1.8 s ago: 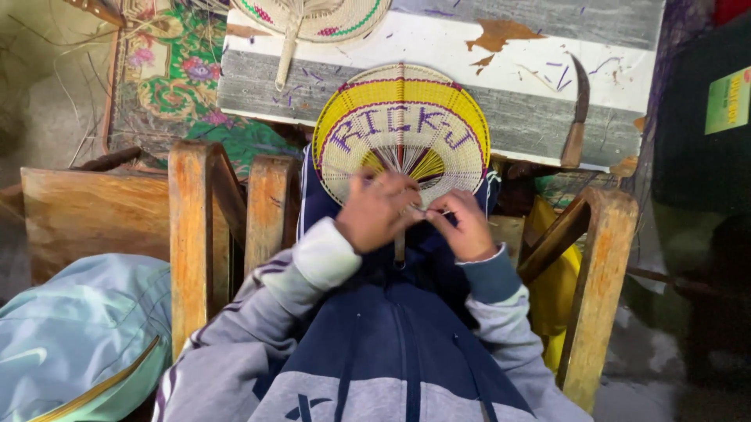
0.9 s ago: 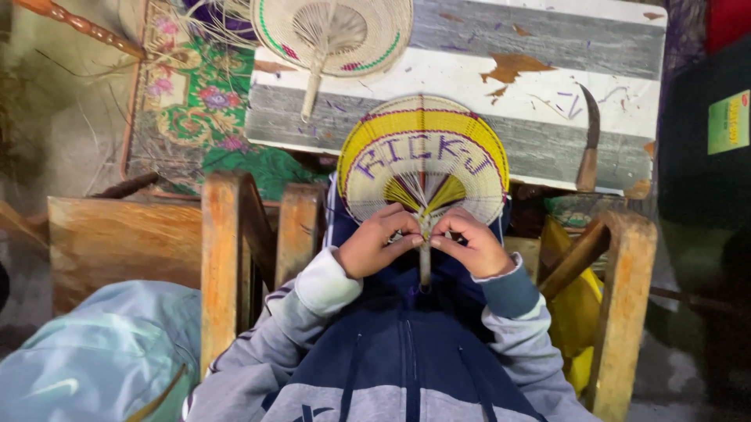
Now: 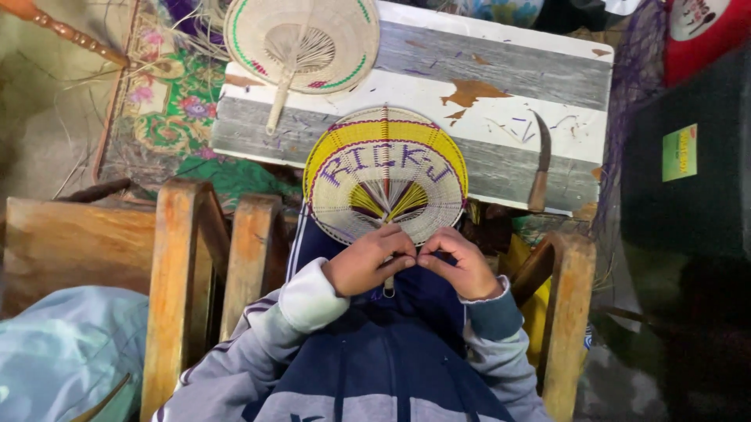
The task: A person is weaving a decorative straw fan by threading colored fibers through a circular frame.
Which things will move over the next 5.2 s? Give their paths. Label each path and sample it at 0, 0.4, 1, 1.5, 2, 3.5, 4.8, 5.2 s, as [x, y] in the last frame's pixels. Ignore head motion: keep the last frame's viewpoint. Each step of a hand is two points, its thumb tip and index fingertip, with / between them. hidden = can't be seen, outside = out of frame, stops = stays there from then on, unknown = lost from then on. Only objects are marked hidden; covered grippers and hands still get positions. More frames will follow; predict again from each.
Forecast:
thin purple fiber strand: [417, 256] [407, 207] [398, 158] stops
thin wooden weaving needle: hidden hidden [490, 214] [488, 190] hidden [484, 176] [486, 174] [488, 171]
left hand: [418, 257]/[409, 258] [413, 238]/[409, 236] [397, 159]/[392, 156] stops
right hand: [418, 259]/[423, 256] [437, 243]/[440, 234] [430, 186]/[432, 180] [430, 170]/[428, 168] [432, 170]/[427, 169] [441, 175]/[431, 170] [436, 172]/[426, 168] [440, 172]/[427, 166]

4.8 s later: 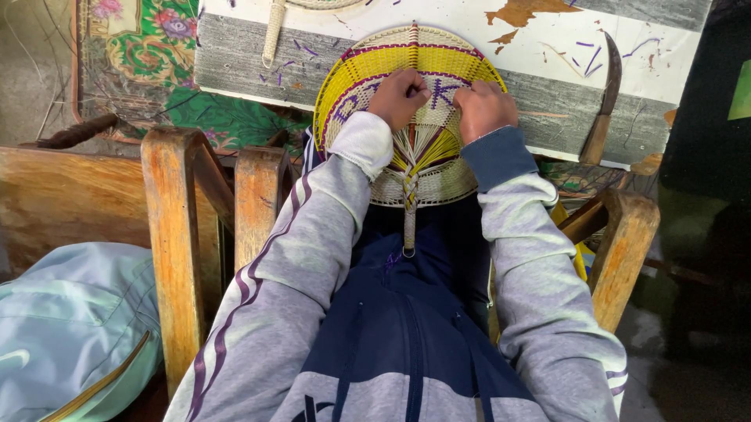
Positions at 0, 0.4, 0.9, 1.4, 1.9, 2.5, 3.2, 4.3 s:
thin purple fiber strand: [431, 93] [432, 94] [431, 93] [431, 93] [439, 99] [432, 100] [422, 102] [441, 135]
thin wooden weaving needle: [533, 114] [535, 110] [537, 117] [532, 129] hidden hidden [530, 147] [500, 167]
left hand: [428, 92]/[420, 94] [428, 92]/[420, 95] [428, 93]/[421, 93] [430, 93]/[421, 95] [437, 99]/[429, 99] [435, 69]/[429, 76] [419, 101]/[423, 98] [441, 133]/[436, 131]
right hand: [470, 110]/[459, 104] [475, 110]/[460, 101] [473, 111]/[462, 104] [466, 110]/[459, 110] [463, 111]/[464, 111] [458, 109]/[459, 110] [449, 142]/[453, 128] [443, 138]/[445, 139]

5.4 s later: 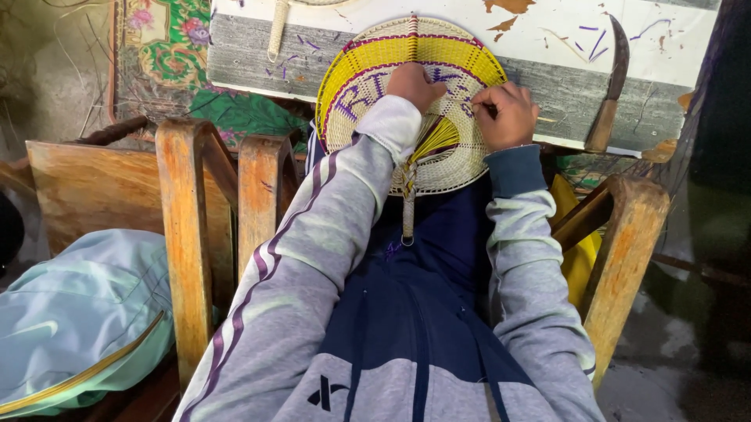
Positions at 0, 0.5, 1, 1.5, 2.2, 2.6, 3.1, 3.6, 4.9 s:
left hand: [443, 88]/[424, 94] [442, 89]/[429, 91] [443, 90]/[432, 88] [444, 95]/[437, 79] [439, 69]/[447, 72] [460, 78]/[455, 83] [457, 75]/[439, 83] [458, 75]/[440, 84] [449, 80]/[432, 84]
right hand: [478, 106]/[474, 104] [476, 106]/[472, 104] [476, 106]/[472, 104] [479, 105]/[476, 102] [451, 87]/[457, 90] [471, 73]/[479, 77] [471, 93]/[482, 107] [470, 92]/[481, 102] [463, 97]/[482, 100]

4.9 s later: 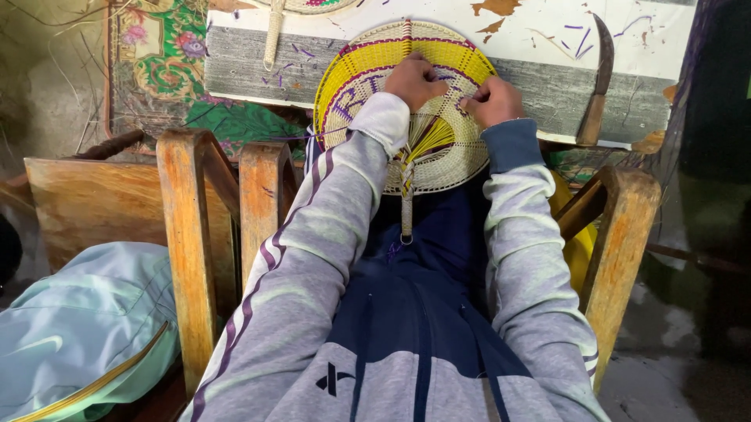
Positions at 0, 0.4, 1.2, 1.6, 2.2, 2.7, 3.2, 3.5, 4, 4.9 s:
yellow woven fan with purple lettering: [407, 108] [407, 109] [407, 110] [405, 121] stops
thin purple fiber strand: hidden hidden [446, 94] hidden hidden hidden hidden [462, 117] [561, 159] [447, 111]
thin wooden weaving needle: hidden hidden hidden [544, 153] [562, 152] [579, 151] hidden hidden hidden [464, 111]
left hand: [446, 85]/[430, 89] [446, 89]/[432, 90] [439, 83]/[438, 74] [428, 101]/[434, 89] [435, 125]/[440, 81] [435, 127]/[437, 81] [434, 124]/[438, 80] [433, 125]/[436, 82] [434, 126]/[435, 80] [428, 113]/[436, 80]
right hand: [460, 100]/[479, 102] [462, 103]/[481, 106] [450, 99]/[463, 97] [470, 125]/[486, 124] [463, 113]/[473, 128] [498, 115]/[521, 91] [498, 134]/[497, 124] [453, 119]/[467, 125] [447, 120]/[466, 110] [455, 112]/[463, 112]

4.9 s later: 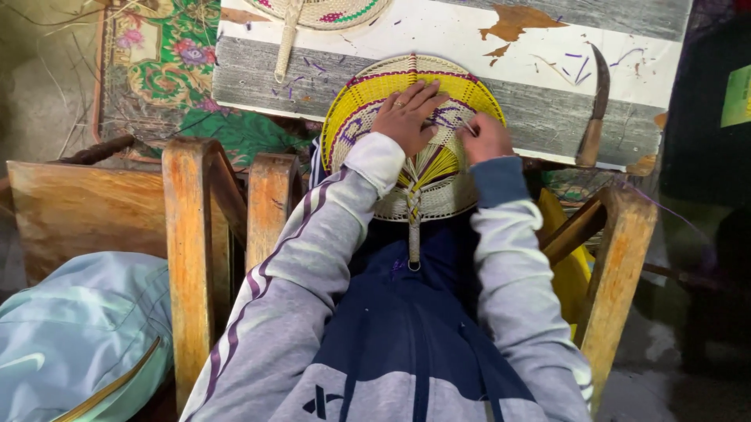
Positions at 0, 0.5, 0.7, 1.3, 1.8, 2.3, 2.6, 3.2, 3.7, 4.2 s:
thin purple fiber strand: [452, 127] [458, 130] [458, 130] [458, 129] hidden hidden hidden [465, 158] [442, 178] [444, 197]
thin wooden weaving needle: [468, 128] hidden hidden hidden hidden [450, 135] [463, 145] [491, 165] [479, 192] [472, 197]
left hand: [436, 128]/[445, 97] [437, 131]/[445, 94] [439, 132]/[447, 96] [444, 126]/[448, 91] [443, 126]/[449, 87] [450, 128]/[449, 58] [445, 129]/[451, 60] [456, 144]/[454, 139] [428, 135]/[433, 124] [446, 198]/[442, 194]
right hand: [460, 128]/[467, 128] [474, 129]/[480, 132] [469, 125]/[476, 128] [464, 128]/[480, 135] [463, 127]/[480, 133] [446, 142]/[455, 143] [466, 120]/[476, 121] [468, 158]/[474, 157] [455, 184]/[461, 181] [446, 192]/[453, 188]

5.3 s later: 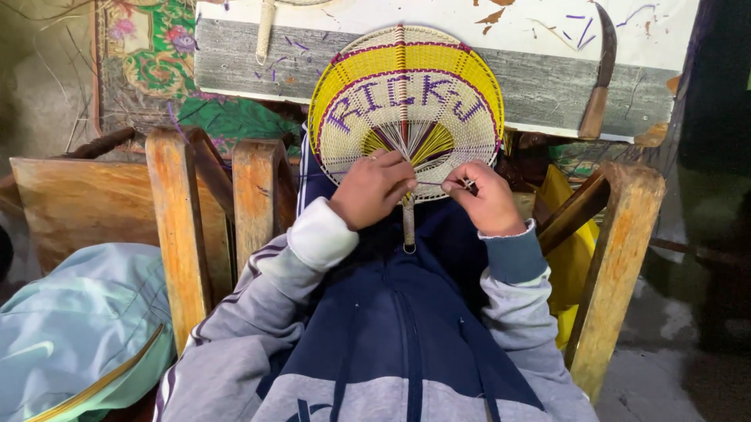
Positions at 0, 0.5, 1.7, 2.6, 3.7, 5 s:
thin purple fiber strand: [429, 183] [424, 184] [441, 158] [441, 90] [446, 99] [448, 102]
thin wooden weaving needle: [467, 184] [465, 186] [475, 168] [544, 109] hidden hidden
left hand: [416, 183]/[413, 178] [407, 184]/[397, 185] [428, 159]/[430, 159] [434, 88]/[430, 91] [438, 94]/[428, 98] [439, 99]/[431, 100]
right hand: [442, 185]/[448, 179] [440, 188]/[445, 184] [449, 162]/[459, 163] [462, 100]/[474, 106] [454, 100]/[471, 102] [469, 103]/[485, 104]

